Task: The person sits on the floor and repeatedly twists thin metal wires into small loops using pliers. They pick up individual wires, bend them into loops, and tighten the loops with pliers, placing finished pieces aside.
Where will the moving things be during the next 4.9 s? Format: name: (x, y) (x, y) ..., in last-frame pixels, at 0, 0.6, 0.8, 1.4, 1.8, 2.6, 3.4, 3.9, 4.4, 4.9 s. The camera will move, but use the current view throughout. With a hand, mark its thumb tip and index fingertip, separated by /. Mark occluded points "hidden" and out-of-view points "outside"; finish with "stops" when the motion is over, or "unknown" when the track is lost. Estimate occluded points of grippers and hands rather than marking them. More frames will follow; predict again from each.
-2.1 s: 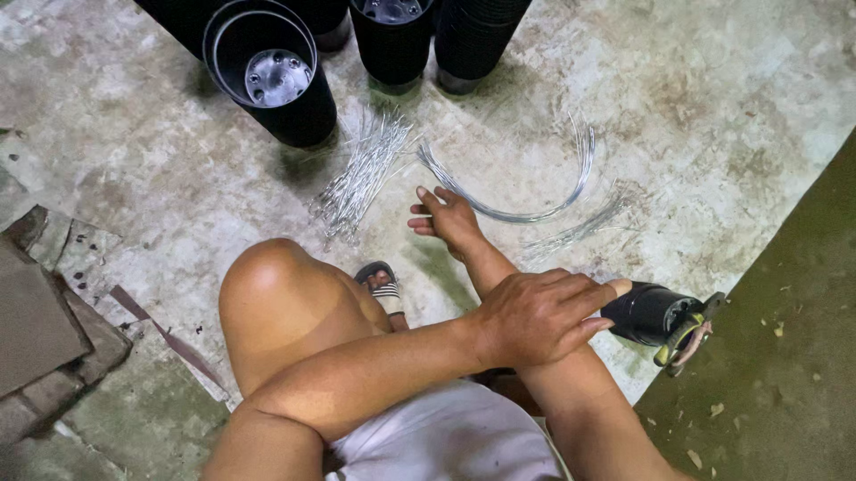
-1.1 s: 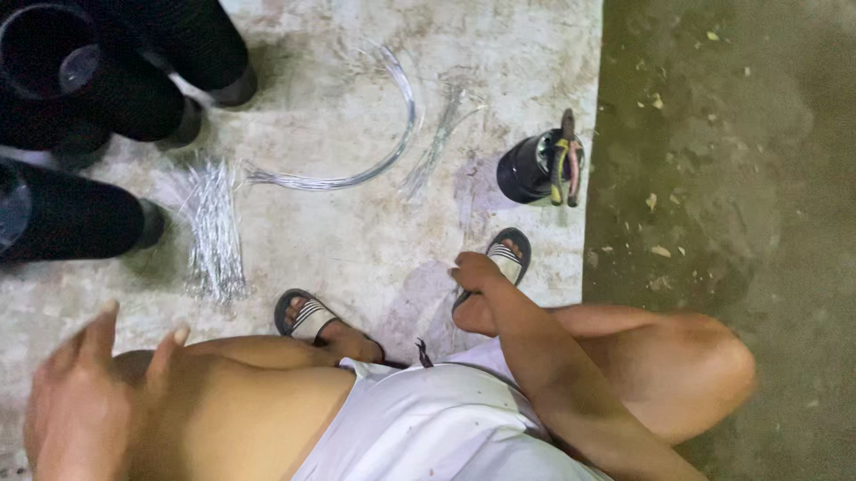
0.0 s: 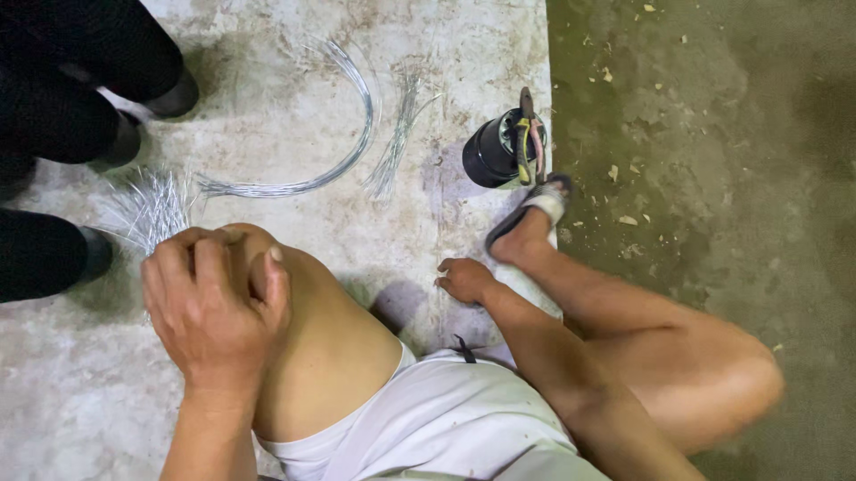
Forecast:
long thin silver wire: hidden hidden hidden hidden hidden hidden (329, 222) (330, 232) (397, 243) (397, 240)
short thin silver wire: hidden hidden (394, 166) (396, 227) (431, 236) (423, 274) stops
curved bundle of long silver wires: (341, 168) (341, 168) (341, 168) (336, 186) (338, 173) (346, 189) (354, 214) (340, 228) stops
left hand: (268, 258)/(230, 244) (235, 220)/(233, 215) (284, 231)/(275, 220) (318, 201)/(319, 200) (315, 186)/(314, 186) (293, 216)/(295, 213) (246, 239)/(248, 238) (175, 102)/(151, 69) (408, 121)/(426, 112) (398, 136)/(418, 134)
right hand: (438, 282)/(442, 270) (399, 242)/(399, 243) (385, 234)/(390, 241) (405, 286)/(406, 293) (429, 297)/(430, 304) (414, 270)/(425, 259) (396, 179)/(392, 171) (465, 192)/(465, 176) (486, 226)/(478, 206) (455, 239)/(447, 216)

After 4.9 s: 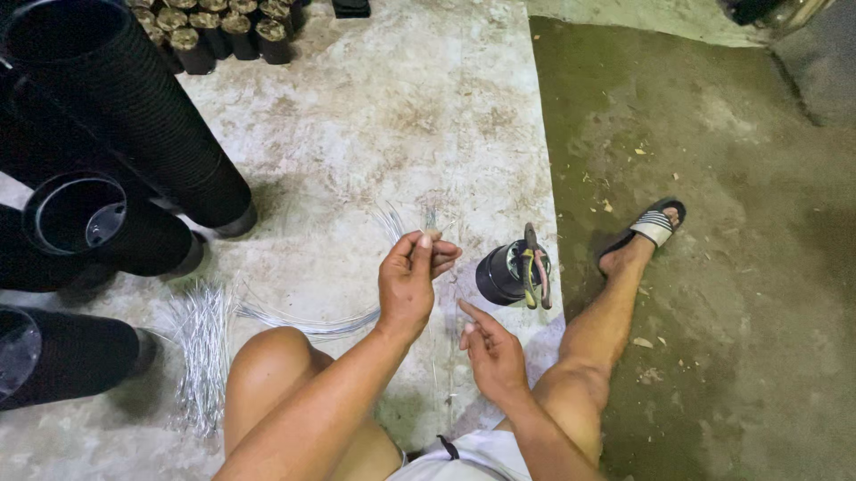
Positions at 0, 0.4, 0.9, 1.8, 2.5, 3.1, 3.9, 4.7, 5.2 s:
long thin silver wire: (420, 327) (411, 321) (430, 325) (450, 319) (423, 308) (406, 284) (414, 283) (432, 296) (430, 277)
left hand: (424, 237)/(439, 235) (403, 232)/(417, 229) (437, 241)/(446, 237) (460, 264)/(462, 257) (414, 222)/(429, 223) (330, 198)/(343, 204) (322, 205)/(338, 213) (486, 318)/(481, 308) (482, 304)/(483, 306)
right hand: (472, 329)/(464, 307) (445, 373)/(428, 357) (454, 333)/(451, 311) (472, 256)/(472, 243) (426, 307)/(418, 305) (471, 331)/(474, 328) (504, 343)/(509, 341) (492, 322)/(491, 321) (496, 322)/(489, 318)

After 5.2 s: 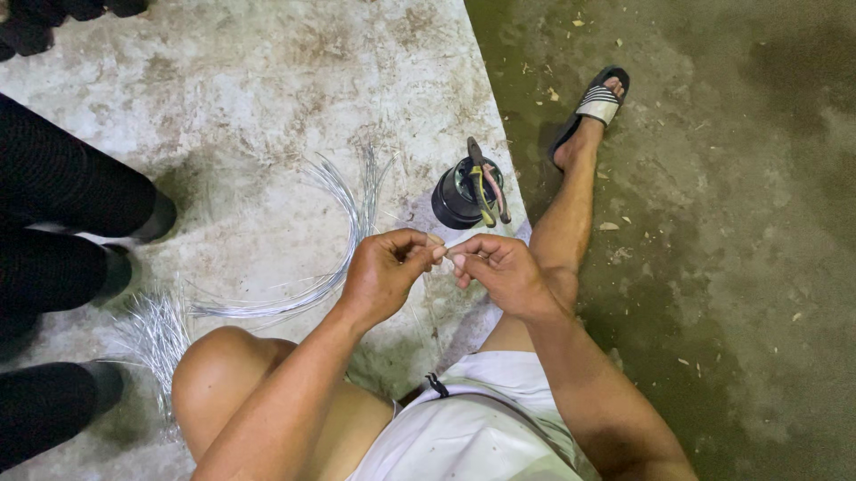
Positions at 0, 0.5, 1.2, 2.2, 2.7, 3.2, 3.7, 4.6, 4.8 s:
long thin silver wire: (374, 234) (354, 206) (423, 245) (407, 174) (418, 184) (408, 191) (458, 281) (481, 286) (514, 276)
left hand: (437, 250)/(439, 251) (441, 253)/(441, 251) (452, 263)/(447, 264) (463, 290)/(451, 298) (460, 286)/(447, 297) (460, 298)/(458, 289) (468, 288)/(460, 305) (478, 289)/(476, 280) (488, 293)/(489, 288)
right hand: (460, 261)/(451, 258) (460, 257)/(457, 261) (461, 269)/(461, 268) (478, 290)/(472, 289) (480, 300)/(479, 278) (487, 288)/(481, 294) (476, 298)/(477, 293) (514, 270)/(518, 286) (563, 242)/(573, 266)

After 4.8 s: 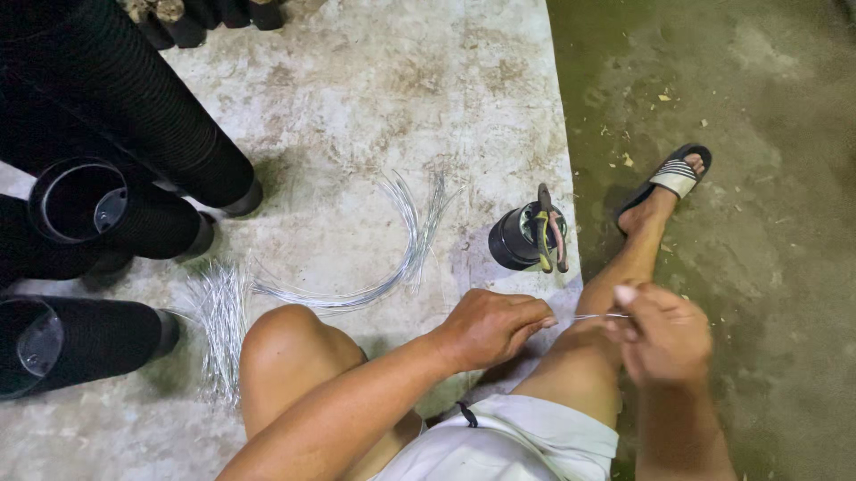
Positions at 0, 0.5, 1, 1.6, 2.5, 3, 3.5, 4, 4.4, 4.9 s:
long thin silver wire: (568, 318) (658, 304) (456, 199) (445, 186) (477, 189) (493, 186) (496, 188) (492, 210) stops
short thin silver wire: hidden hidden (456, 332) (449, 331) (531, 183) (557, 198) (558, 208) (521, 194) (506, 206) (495, 207)
left hand: (541, 328)/(543, 323) (517, 326)/(524, 312) (457, 224)/(476, 224) (445, 218)/(465, 215) (464, 233)/(478, 224) (470, 237)/(484, 225) (472, 241)/(484, 228) (476, 243)/(495, 241) stops
right hand: (622, 296)/(629, 321) outside/(823, 290) (463, 335)/(461, 328) (448, 367)/(455, 354) (516, 313)/(510, 303) (551, 296)/(545, 284) (561, 291)/(554, 275) (497, 279)/(489, 270) (481, 285)/(479, 283) (475, 282)/(473, 282)

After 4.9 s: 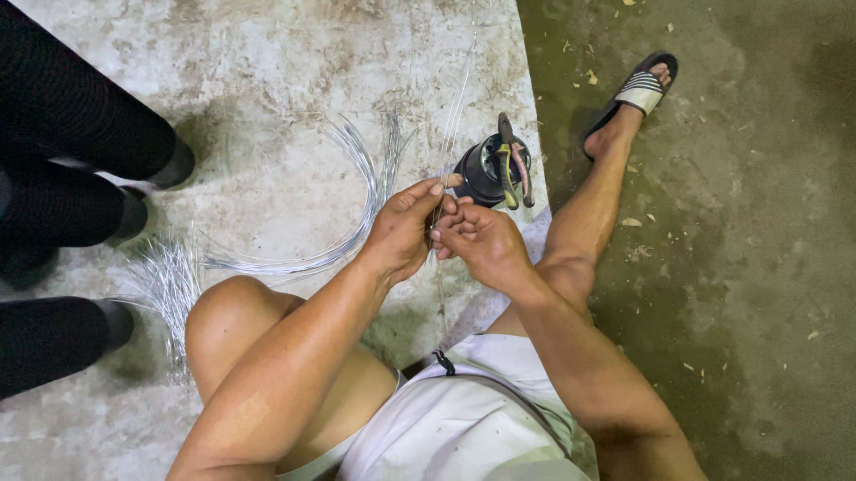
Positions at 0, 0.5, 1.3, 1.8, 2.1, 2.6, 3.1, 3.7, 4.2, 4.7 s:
long thin silver wire: (448, 154) (443, 158) (509, 179) (491, 191) (445, 226) (400, 230) (404, 240) (400, 254) (408, 247) (411, 261)
short thin silver wire: (451, 147) (449, 137) (515, 180) (497, 192) (449, 227) (406, 230) (409, 241) (406, 254) (412, 248) (415, 261)
left hand: (436, 186)/(459, 181) (434, 185)/(449, 190) (454, 232)/(461, 249) (468, 231)/(468, 217) (479, 212)/(481, 203) (468, 231)/(484, 208) (482, 240)/(490, 227) (479, 244)/(482, 236) (477, 228)/(480, 228) (477, 262)/(480, 258)
right hand: (439, 231)/(437, 231) (453, 217)/(452, 218) (586, 109)/(577, 108) (549, 162)/(549, 162) (496, 201)/(498, 203) (501, 216)/(502, 224) (536, 229)/(517, 226) (518, 239)/(515, 233) (497, 239)/(498, 230) (503, 244)/(503, 239)

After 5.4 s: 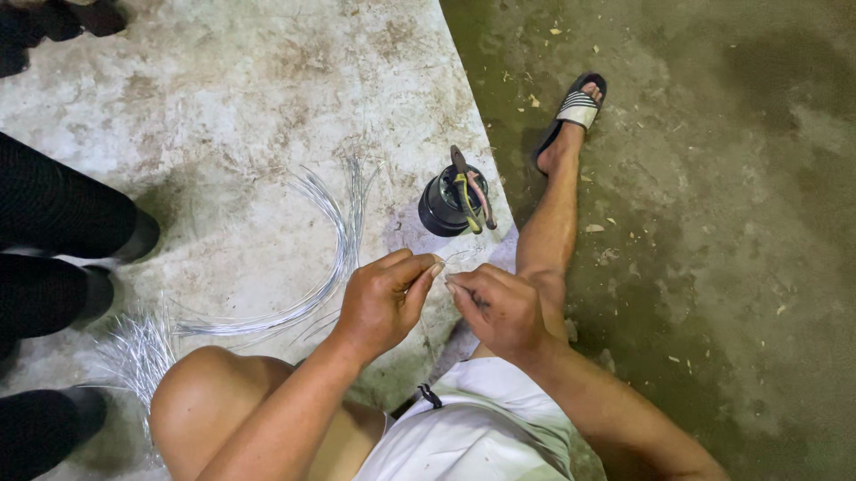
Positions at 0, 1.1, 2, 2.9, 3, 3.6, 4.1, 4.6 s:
short thin silver wire: (373, 301) (380, 301) (381, 310) (379, 317) (379, 319) (373, 305) (374, 303) (381, 307)
left hand: (434, 270)/(437, 262) (431, 284)/(439, 271) (437, 297)/(445, 284) (440, 295)/(439, 293) (442, 298)/(440, 295) (441, 318)/(450, 304) (441, 315)/(449, 300) (454, 333)/(463, 319)
right hand: (456, 290)/(455, 283) (457, 291)/(454, 293) (458, 292)/(453, 297) (459, 303)/(460, 286) (462, 302)/(465, 292) (467, 294)/(465, 301) (468, 307)/(468, 294) (476, 333)/(482, 333)

